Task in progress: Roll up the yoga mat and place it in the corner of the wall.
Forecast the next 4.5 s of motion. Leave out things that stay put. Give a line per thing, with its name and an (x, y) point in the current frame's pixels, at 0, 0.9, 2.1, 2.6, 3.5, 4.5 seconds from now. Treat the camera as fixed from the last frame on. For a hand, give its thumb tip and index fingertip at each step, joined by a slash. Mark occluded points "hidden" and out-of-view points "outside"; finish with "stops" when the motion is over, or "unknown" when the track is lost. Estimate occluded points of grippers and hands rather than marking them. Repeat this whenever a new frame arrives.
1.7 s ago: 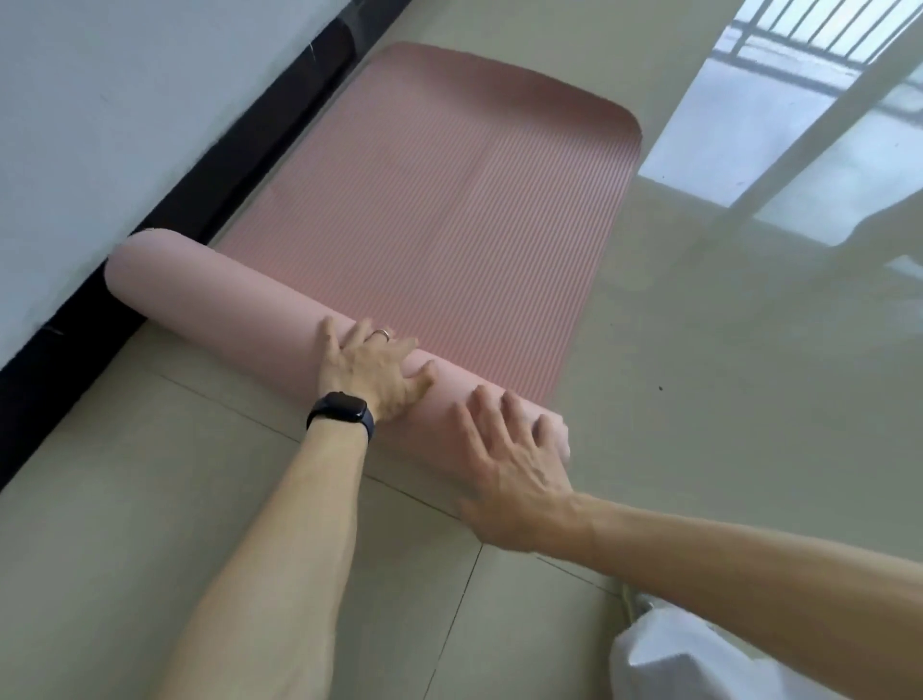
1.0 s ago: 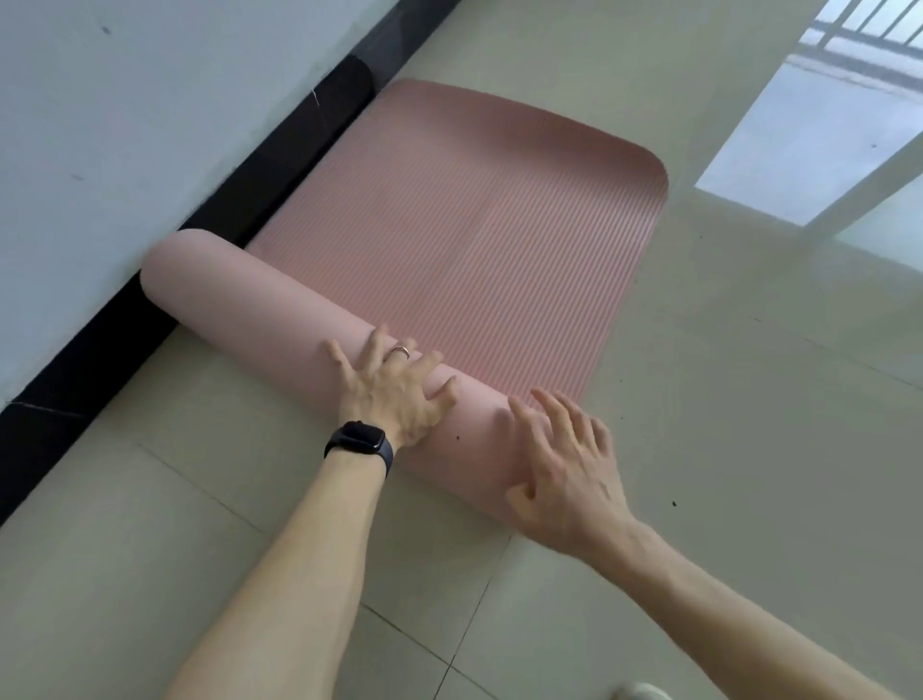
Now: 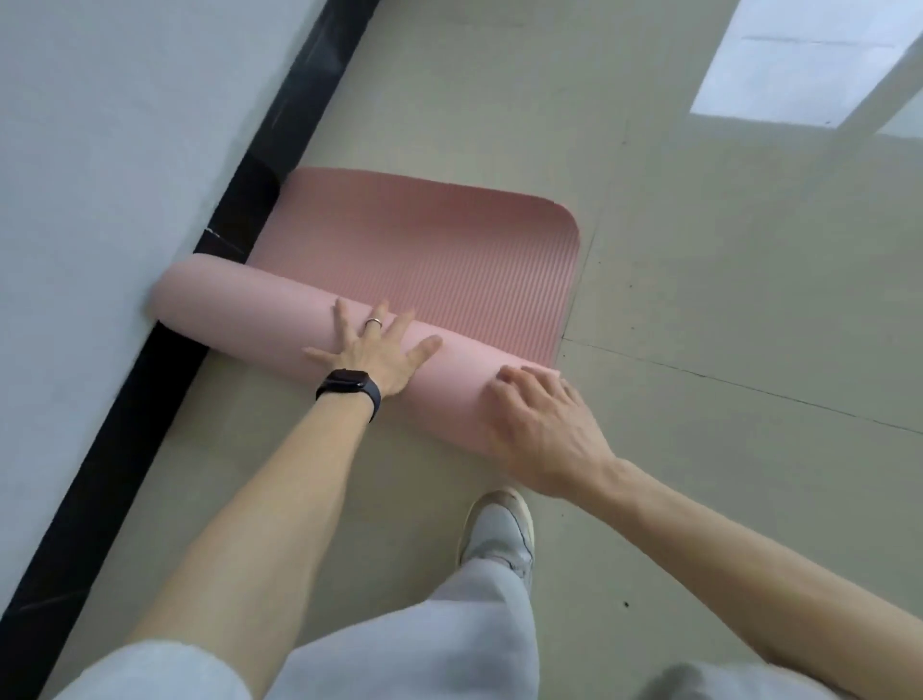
pink yoga mat: (361, 346) (399, 240) (392, 287) (338, 9) outside outside
left hand: (438, 336)/(408, 312) (405, 183)/(407, 189) (360, 232)/(276, 276) (413, 83)/outside unknown
right hand: (497, 426)/(500, 382) (478, 240)/(478, 185) (444, 367)/(443, 285) outside unknown

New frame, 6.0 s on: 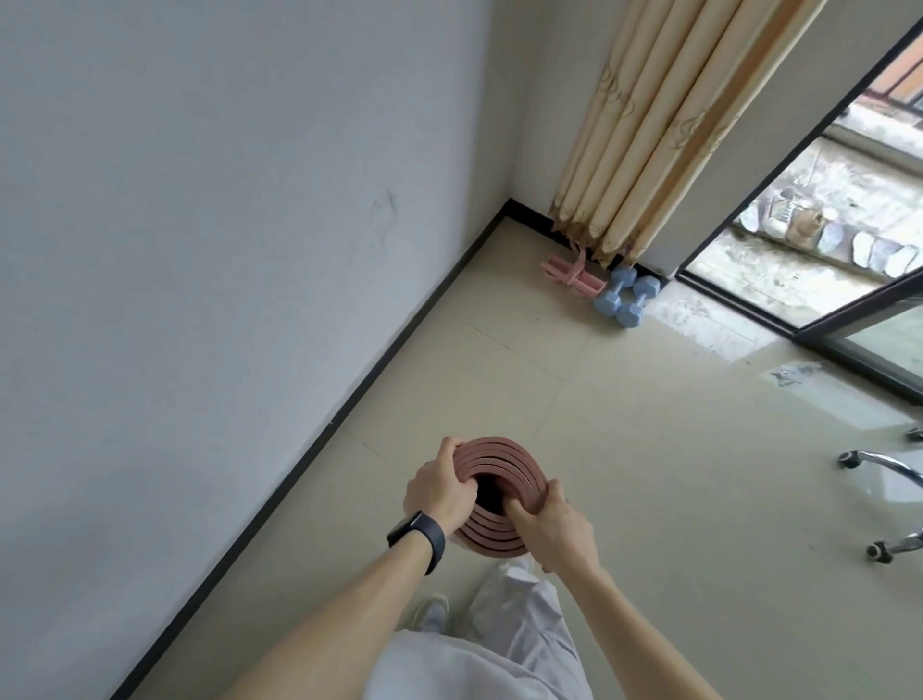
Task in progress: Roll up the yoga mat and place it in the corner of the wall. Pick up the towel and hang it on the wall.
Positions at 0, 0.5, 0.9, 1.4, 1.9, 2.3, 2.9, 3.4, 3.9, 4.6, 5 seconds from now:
pink yoga mat: (495, 498) (573, 310) (575, 195) (562, 127) (549, 121) (539, 122) (539, 110) (544, 91) (544, 91) hidden hidden
left hand: (468, 478)/(466, 444) (557, 294)/(552, 271) (560, 183)/(546, 166) (558, 120)/(541, 127) (546, 113)/(539, 120) (537, 117)/(517, 121) (532, 111)/(517, 101) (531, 103)/(521, 87) (495, 39)/(471, 27) (557, 463)/(503, 491) outside
right hand: (507, 496)/(536, 498) (586, 309)/(607, 317) (591, 180)/(606, 188) (574, 119)/(586, 120) (558, 116)/(566, 118) (545, 118)/(553, 113) (547, 109)/(552, 98) (559, 92)/(554, 77) (539, 12)/(519, 15) (519, 273)/(478, 293) (582, 675)/outside

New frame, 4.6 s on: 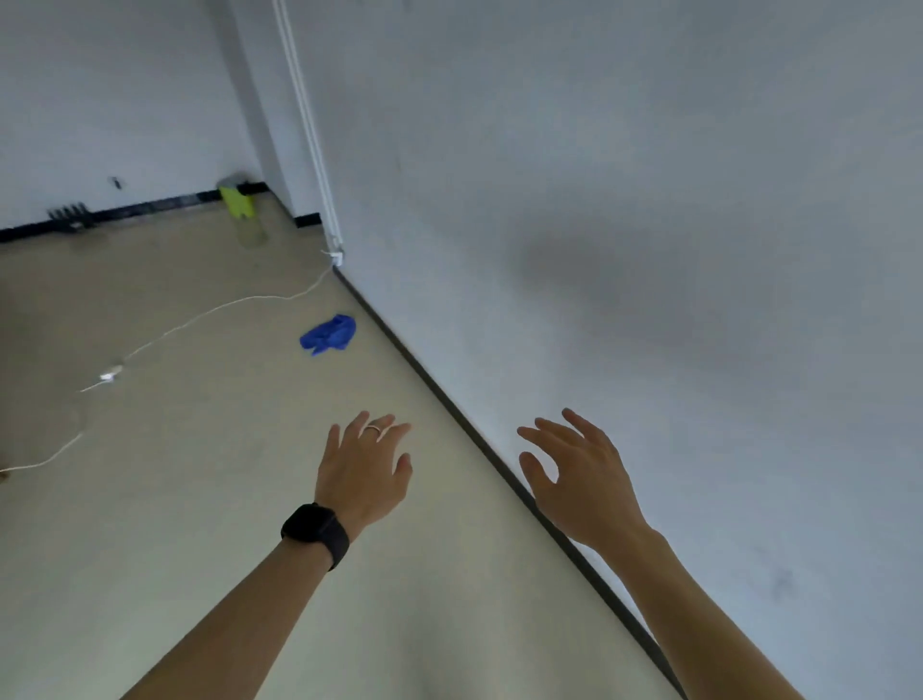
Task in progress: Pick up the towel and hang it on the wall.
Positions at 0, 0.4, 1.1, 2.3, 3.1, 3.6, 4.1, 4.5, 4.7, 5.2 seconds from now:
blue towel: (329, 335) (329, 335) (329, 335) (329, 335) (329, 335) (329, 335) (329, 335) (329, 335) (332, 333) (302, 267)
left hand: (405, 454)/(408, 422) (199, 415)/(202, 388) (54, 312)/(52, 299) (131, 196)/(138, 191) (227, 201)/(236, 201) (272, 238)/(277, 242) (295, 298)/(304, 298) (303, 330)/(313, 326) (301, 330)/(311, 327) (297, 265)/(305, 269)
right hand: (526, 454)/(519, 427) (327, 396)/(324, 375) (178, 286)/(176, 277) (182, 196)/(189, 193) (244, 208)/(256, 208) (279, 250)/(289, 254) (302, 301)/(314, 306) (314, 333)/(330, 334) (316, 337)/(324, 338) (301, 268)/(309, 270)

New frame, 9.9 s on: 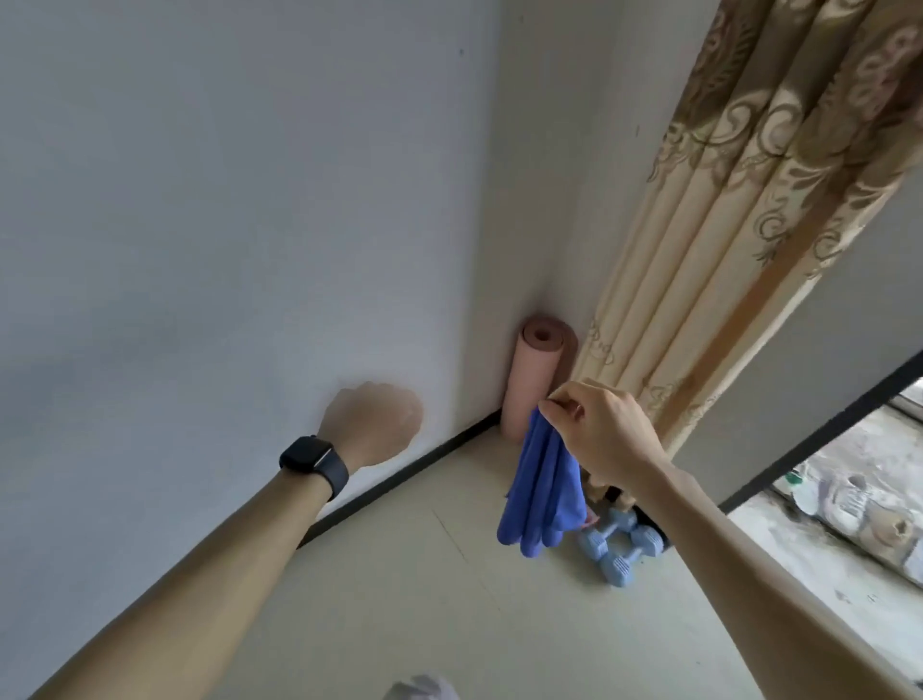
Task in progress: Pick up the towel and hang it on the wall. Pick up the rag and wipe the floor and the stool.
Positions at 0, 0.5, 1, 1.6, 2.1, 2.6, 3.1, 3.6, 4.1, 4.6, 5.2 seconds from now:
blue towel: (544, 488) (461, 309) (422, 169) outside outside (353, 18) (390, 66) stops
left hand: (414, 408)/(420, 412) (418, 255)/(422, 249) (375, 105)/(381, 107) outside outside (345, 130)/(334, 93) (373, 303)/(359, 282) (429, 418)/(406, 408) outside unknown
right hand: (547, 403)/(551, 419) (457, 251)/(457, 259) (403, 113)/(407, 126) outside outside (379, 149)/(369, 106) (438, 290)/(425, 278) (480, 363)/(463, 368) outside unknown

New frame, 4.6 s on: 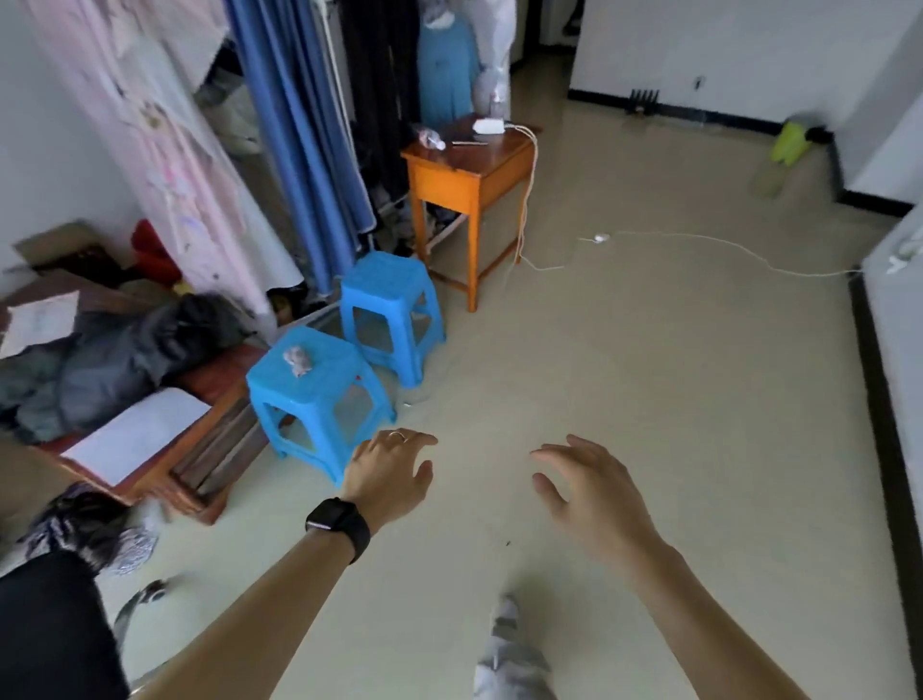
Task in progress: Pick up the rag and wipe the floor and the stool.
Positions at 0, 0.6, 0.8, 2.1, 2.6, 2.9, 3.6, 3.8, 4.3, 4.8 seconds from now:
small gray rag: (297, 361) (297, 361) (297, 361) (294, 351) (303, 241) (362, 212) (619, 272) (694, 303) (831, 372) (904, 566)
left hand: (428, 458)/(437, 435) (258, 350)/(262, 342) (224, 347)/(226, 342) (270, 377)/(271, 368) (295, 230)/(299, 228) (362, 207)/(368, 197) (632, 262)/(647, 259) (698, 296)/(720, 291) (848, 374)/(865, 378) (907, 471)/(909, 486)
right hand: (541, 480)/(534, 462) (345, 325)/(346, 326) (309, 320)/(309, 320) (296, 353)/(305, 363) (306, 256)/(310, 249) (363, 218)/(383, 202) (630, 281)/(639, 268) (702, 313)/(709, 301) (836, 384)/(866, 370) (886, 569)/(910, 568)

